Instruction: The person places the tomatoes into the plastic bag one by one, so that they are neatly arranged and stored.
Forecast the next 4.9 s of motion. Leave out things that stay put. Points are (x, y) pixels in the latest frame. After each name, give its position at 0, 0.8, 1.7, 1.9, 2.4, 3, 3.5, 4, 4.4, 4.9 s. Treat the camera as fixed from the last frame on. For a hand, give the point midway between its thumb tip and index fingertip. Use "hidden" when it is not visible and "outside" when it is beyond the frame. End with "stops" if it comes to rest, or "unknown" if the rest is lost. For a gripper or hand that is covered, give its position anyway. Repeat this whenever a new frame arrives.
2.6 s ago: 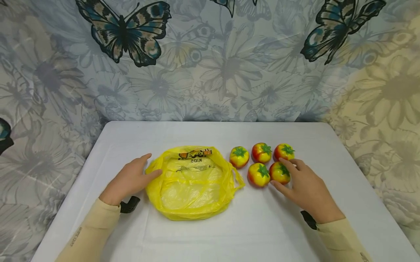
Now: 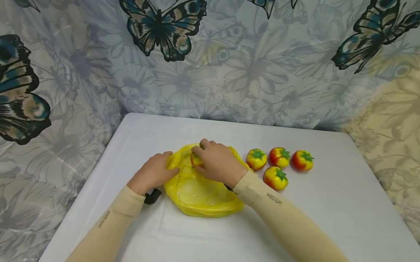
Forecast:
red and yellow tomato: (276, 178) (276, 178) (276, 178) (276, 178) (276, 178) (277, 179) (277, 179) (276, 179) (277, 173) (260, 161)
right hand: (201, 160) (194, 162) (210, 158) (231, 160) (276, 173) (282, 179) (279, 179) (279, 179) (279, 173) (263, 162)

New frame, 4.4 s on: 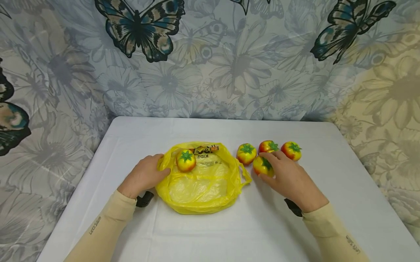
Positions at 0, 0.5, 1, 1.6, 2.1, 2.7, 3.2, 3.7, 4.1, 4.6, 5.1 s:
red and yellow tomato: (264, 167) (247, 156) (221, 151) (207, 154) (206, 158) stops
right hand: (266, 166) (250, 156) (223, 152) (209, 156) (208, 158) (207, 159) (208, 159) (214, 156) (237, 150) (247, 152) (245, 154)

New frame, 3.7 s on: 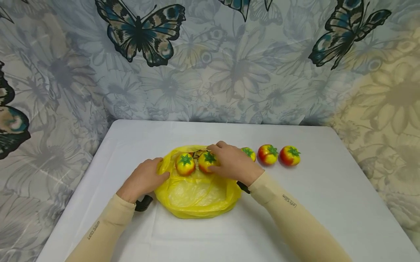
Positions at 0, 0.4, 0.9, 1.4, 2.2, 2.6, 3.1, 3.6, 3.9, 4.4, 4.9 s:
red and yellow tomato: (247, 156) (247, 156) (245, 158) (244, 158) (237, 155) (218, 159) (188, 176) (177, 190) stops
right hand: (213, 160) (236, 153) (246, 155) (244, 157) (237, 154) (217, 161) (187, 177) (175, 187) (175, 189) (178, 193) (176, 193)

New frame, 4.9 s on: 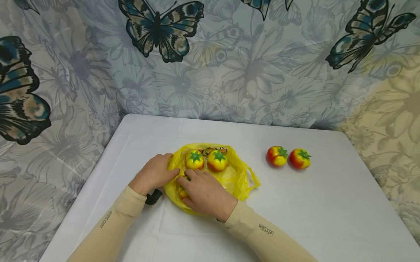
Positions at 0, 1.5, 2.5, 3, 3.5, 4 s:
right hand: (186, 190) (284, 159) (302, 153) (300, 153) (301, 155) (303, 156)

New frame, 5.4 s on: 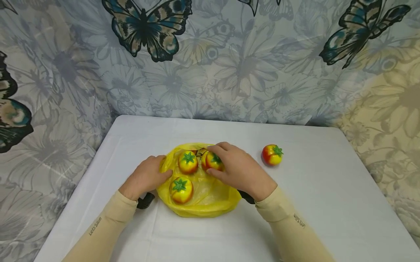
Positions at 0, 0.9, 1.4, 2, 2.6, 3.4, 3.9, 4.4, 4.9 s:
red and yellow tomato: (215, 161) (203, 187) (203, 191) stops
right hand: (213, 161) (200, 189) (201, 194) (201, 194) (235, 161) (273, 148) (273, 149) (270, 151) (266, 148)

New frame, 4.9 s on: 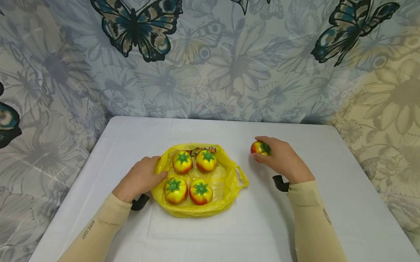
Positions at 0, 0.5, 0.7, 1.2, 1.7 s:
red and yellow tomato: (261, 150) (242, 153) (232, 161) (219, 172) (217, 177)
right hand: (260, 147) (241, 152) (229, 159) (216, 174) (215, 180)

